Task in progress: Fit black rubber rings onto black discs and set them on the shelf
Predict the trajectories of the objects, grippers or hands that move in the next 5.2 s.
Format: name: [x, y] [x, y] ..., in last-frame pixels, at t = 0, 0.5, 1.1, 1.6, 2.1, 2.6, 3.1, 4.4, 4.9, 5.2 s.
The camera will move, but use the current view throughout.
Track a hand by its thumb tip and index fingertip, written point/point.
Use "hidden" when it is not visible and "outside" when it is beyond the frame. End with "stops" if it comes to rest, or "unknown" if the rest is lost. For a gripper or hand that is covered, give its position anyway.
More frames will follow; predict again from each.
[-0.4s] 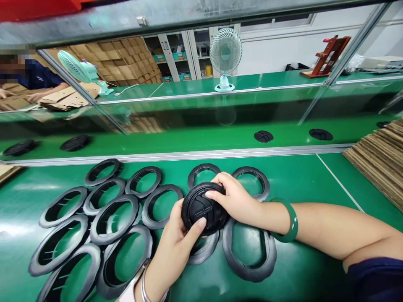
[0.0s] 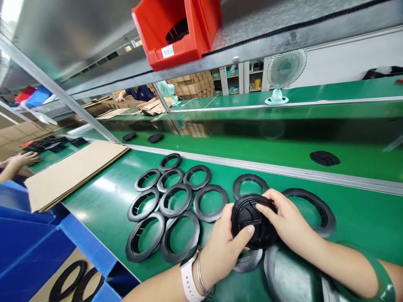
black disc with fitted ring: [254, 221] [257, 219] [266, 144] [249, 143] stops
black rubber ring: [251, 189] [251, 189] [251, 189] [254, 185] [256, 203] [249, 199] [249, 199] [255, 195] [254, 204] [253, 202]
black plastic disc: [324, 158] [324, 158] [324, 158] [319, 155] [310, 154] [255, 195] [256, 196] [257, 194] [256, 205] [255, 203]
left hand: [252, 225]/[247, 211] [246, 221]/[240, 205] [239, 212]/[239, 202] [245, 194]/[242, 190] [261, 223]/[244, 212] [257, 220]/[241, 203] [257, 222]/[241, 204] [257, 220]/[235, 199] [245, 211]/[235, 200] [241, 205]/[234, 199]
right hand: [259, 203]/[265, 209] [255, 223]/[256, 209] [270, 153]/[267, 145] [316, 150]/[317, 147] [302, 151]/[302, 151] [256, 199]/[254, 200] [259, 203]/[259, 209] [257, 188]/[252, 175] [251, 194]/[258, 194] [248, 211]/[248, 191]

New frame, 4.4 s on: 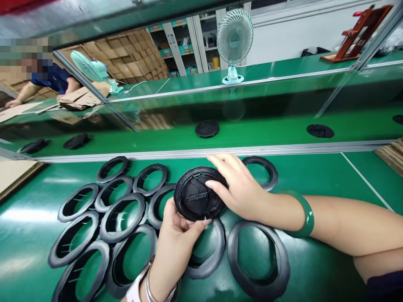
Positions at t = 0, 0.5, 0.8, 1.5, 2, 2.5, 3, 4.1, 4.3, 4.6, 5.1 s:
black rubber ring: [201, 194] [201, 205] [199, 203] [246, 124] [236, 128] stops
black plastic disc: [200, 195] [201, 207] [199, 205] [246, 123] [236, 127] stops
black rubber ring: [258, 174] [258, 174] [258, 174] [258, 174] [238, 192] [207, 199] hidden [201, 195] [202, 195] [204, 195] [206, 196]
black plastic disc: [320, 131] [320, 131] [320, 131] [320, 131] [320, 131] [320, 131] [306, 129] [205, 193] [204, 199] [205, 195] [207, 198]
left hand: [212, 216]/[191, 198] [199, 210]/[191, 199] [194, 205]/[190, 198] [212, 221]/[208, 201] [209, 222]/[208, 194] [204, 210]/[204, 208] unknown
right hand: [208, 182]/[202, 168] [206, 188]/[213, 186] [202, 209]/[202, 186] [243, 143]/[240, 132] [234, 177]/[233, 176] [252, 146]/[252, 146] [303, 131]/[301, 127] [215, 194]/[212, 196] [217, 198]/[212, 204] [219, 193]/[218, 203] [215, 202]/[210, 204]

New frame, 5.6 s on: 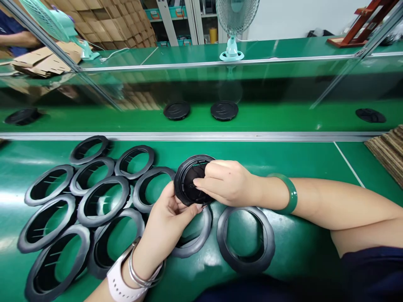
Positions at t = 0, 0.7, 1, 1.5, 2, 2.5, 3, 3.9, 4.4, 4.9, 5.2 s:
black rubber ring: [196, 180] [197, 180] [196, 181] [196, 181] [193, 190] [191, 193] [254, 105] stops
black plastic disc: [196, 182] [198, 181] [198, 182] [197, 182] [192, 191] [190, 194] [254, 103] [256, 106] stops
black rubber ring: [246, 238] [246, 238] [246, 238] [246, 238] [246, 238] [246, 238] [246, 238] [239, 218] [228, 221] [223, 200] [222, 197]
black plastic disc: [370, 115] [370, 115] [370, 115] [370, 115] [370, 115] [370, 115] [370, 115] [370, 115] [370, 115] [340, 116] [328, 116]
left hand: [205, 204]/[192, 186] [203, 203]/[190, 188] [202, 203]/[188, 189] [202, 202]/[186, 189] [200, 200]/[182, 182] [187, 192]/[183, 186] [205, 214]/[203, 192] [216, 239]/[233, 214] [224, 237]/[233, 227] [227, 218]/[211, 202] [225, 216]/[210, 201]
right hand: [203, 183]/[205, 188] [199, 184]/[201, 185] [200, 186]/[201, 186] [198, 183]/[191, 176] [197, 173]/[202, 171] [193, 198]/[193, 176] [244, 118]/[247, 106] [223, 143]/[219, 131] [258, 108]/[253, 103] unknown

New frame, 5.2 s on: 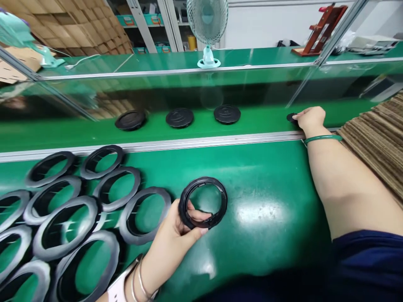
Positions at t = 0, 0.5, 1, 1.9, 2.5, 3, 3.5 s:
black rubber ring: [203, 204] [191, 197] [192, 196] [192, 197] [193, 198] [193, 199] [198, 201]
black plastic disc: [295, 118] [194, 195] [192, 196] [192, 198] [192, 198] [193, 201] [199, 154]
left hand: [206, 224]/[191, 210] [199, 214]/[186, 202] [201, 214]/[186, 200] [200, 215]/[185, 204] [199, 217]/[186, 202] [198, 217]/[185, 202] [201, 225]/[188, 208]
right hand: [291, 117]/[294, 118] [196, 193]/[196, 193] [196, 199]/[199, 200] [196, 201]/[198, 200] [198, 201]/[200, 201] [201, 201]/[199, 202] [217, 150]/[220, 149]

